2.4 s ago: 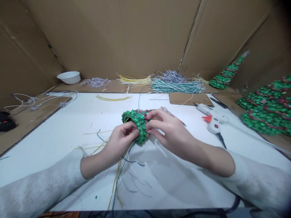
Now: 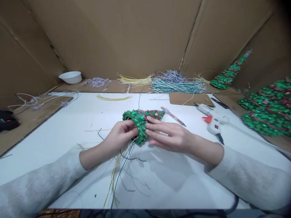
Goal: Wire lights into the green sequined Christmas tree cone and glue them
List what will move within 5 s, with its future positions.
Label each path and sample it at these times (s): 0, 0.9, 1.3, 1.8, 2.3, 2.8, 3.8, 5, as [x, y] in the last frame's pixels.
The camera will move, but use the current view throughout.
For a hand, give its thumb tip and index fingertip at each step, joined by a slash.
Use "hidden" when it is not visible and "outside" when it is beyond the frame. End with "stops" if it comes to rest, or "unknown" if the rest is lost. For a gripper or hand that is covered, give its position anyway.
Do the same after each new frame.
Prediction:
green Christmas tree cone with wires: [140, 122] [141, 122] [140, 121] [141, 121] [141, 121] [141, 121] [141, 121] [152, 121]
left hand: [145, 132]/[144, 132] [145, 132]/[146, 129] [146, 132]/[147, 129] [146, 134]/[144, 136] [145, 136]/[143, 137] [146, 135]/[144, 138] [142, 134]/[144, 135] [149, 122]/[154, 113]
right hand: [152, 143]/[147, 136] [147, 143]/[148, 134] [147, 139]/[148, 133] [141, 145]/[150, 134] [145, 139]/[152, 134] [144, 138]/[152, 133] [148, 138]/[153, 131] [155, 125]/[158, 118]

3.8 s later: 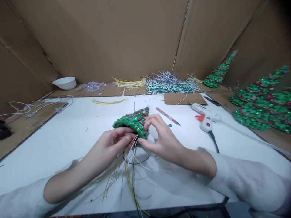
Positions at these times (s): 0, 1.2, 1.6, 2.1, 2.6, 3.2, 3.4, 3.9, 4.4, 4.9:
green Christmas tree cone with wires: [134, 123] [145, 123] [145, 121] [145, 122] [144, 122] [138, 119] [136, 118] [129, 115] [133, 115] [132, 116]
white hot glue gun: [205, 115] [205, 115] [205, 115] [205, 115] [205, 115] [205, 116] [205, 116] [207, 113] [211, 69] [153, 109]
left hand: [135, 136]/[139, 136] [142, 123]/[147, 115] [140, 119]/[146, 116] [138, 124]/[146, 120] [141, 125]/[146, 121] [132, 112]/[133, 110] [130, 109]/[131, 107] [121, 103]/[123, 102] [124, 103]/[125, 103] [131, 108]/[130, 106]
right hand: [142, 139]/[146, 132] [148, 126]/[150, 119] [150, 126]/[148, 122] [145, 140]/[141, 134] [145, 143]/[142, 134] [182, 111]/[187, 114] [203, 116]/[218, 126] [205, 115]/[212, 127] [187, 92]/[185, 91] [139, 124]/[144, 116]

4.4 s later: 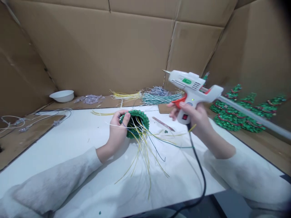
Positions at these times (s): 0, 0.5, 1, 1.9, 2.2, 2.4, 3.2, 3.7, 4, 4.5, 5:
green Christmas tree cone with wires: [137, 123] [136, 124] [135, 121] [135, 117] stops
white hot glue gun: [192, 89] [155, 116] [163, 129] [149, 136] [145, 134] [143, 135] [145, 133] [145, 133] [144, 133] [145, 134] [146, 134]
left hand: [130, 113]/[129, 113] [135, 117]/[133, 115] [130, 112]/[130, 111] [128, 106]/[128, 108] [128, 106]/[130, 108] stops
right hand: [179, 104]/[178, 103] [146, 129]/[148, 122] [154, 140]/[150, 136] [152, 144]/[148, 140] [149, 141]/[147, 136] [148, 140]/[147, 135] [151, 134]/[149, 134] [153, 133]/[150, 134] stops

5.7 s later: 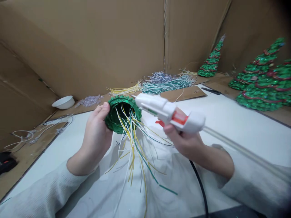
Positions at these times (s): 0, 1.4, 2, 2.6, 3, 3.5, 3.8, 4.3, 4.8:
white hot glue gun: [169, 114] hidden [214, 103] [213, 106] stops
pink patterned nail file: hidden hidden hidden [165, 114] [147, 96] [131, 119] [130, 120] stops

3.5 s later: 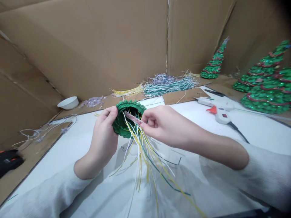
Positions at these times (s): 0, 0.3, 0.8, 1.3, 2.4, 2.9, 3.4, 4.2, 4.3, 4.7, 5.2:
green Christmas tree cone with wires: [129, 119] [129, 119] [128, 117] [129, 118] [133, 120] [131, 119] [130, 118] [131, 119] [131, 120] [133, 121] [135, 122]
pink patterned nail file: [135, 120] [135, 120] [133, 120] [132, 120] [133, 123] [133, 123] [134, 121] [132, 122] [133, 122] [133, 123] [135, 127]
left hand: [118, 108]/[122, 108] [117, 108]/[121, 108] [116, 107]/[122, 108] [116, 109]/[121, 110] [117, 113]/[121, 119] [116, 112]/[121, 116] [114, 111]/[119, 113] [115, 113]/[121, 115] [115, 113]/[122, 115] [116, 116]/[121, 121] [120, 118]/[124, 121]
right hand: [144, 126]/[148, 132] [142, 125]/[146, 132] [142, 124]/[143, 130] [142, 126]/[140, 128] [144, 129]/[141, 133] [141, 126]/[141, 132] [142, 126]/[142, 131] [142, 127]/[142, 132] [143, 127]/[142, 132] [148, 129]/[143, 131] [143, 131]/[143, 136]

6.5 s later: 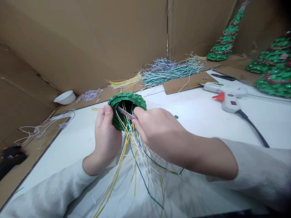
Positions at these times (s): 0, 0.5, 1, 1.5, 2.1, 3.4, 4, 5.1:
pink patterned nail file: [128, 115] [127, 116] [127, 117] [127, 118] [125, 122] [125, 117] [127, 118] [129, 117]
left hand: [107, 105]/[115, 107] [107, 105]/[116, 106] [108, 109]/[117, 113] [110, 109]/[116, 112] [108, 106]/[118, 106] [108, 108]/[119, 111] [110, 107]/[120, 107] [111, 108]/[121, 108]
right hand: [136, 120]/[138, 125] [135, 120]/[137, 126] [145, 125]/[137, 128] [146, 127]/[140, 133] [150, 136]/[140, 140] [145, 127]/[138, 134] [143, 128]/[141, 135] [144, 127]/[142, 134]

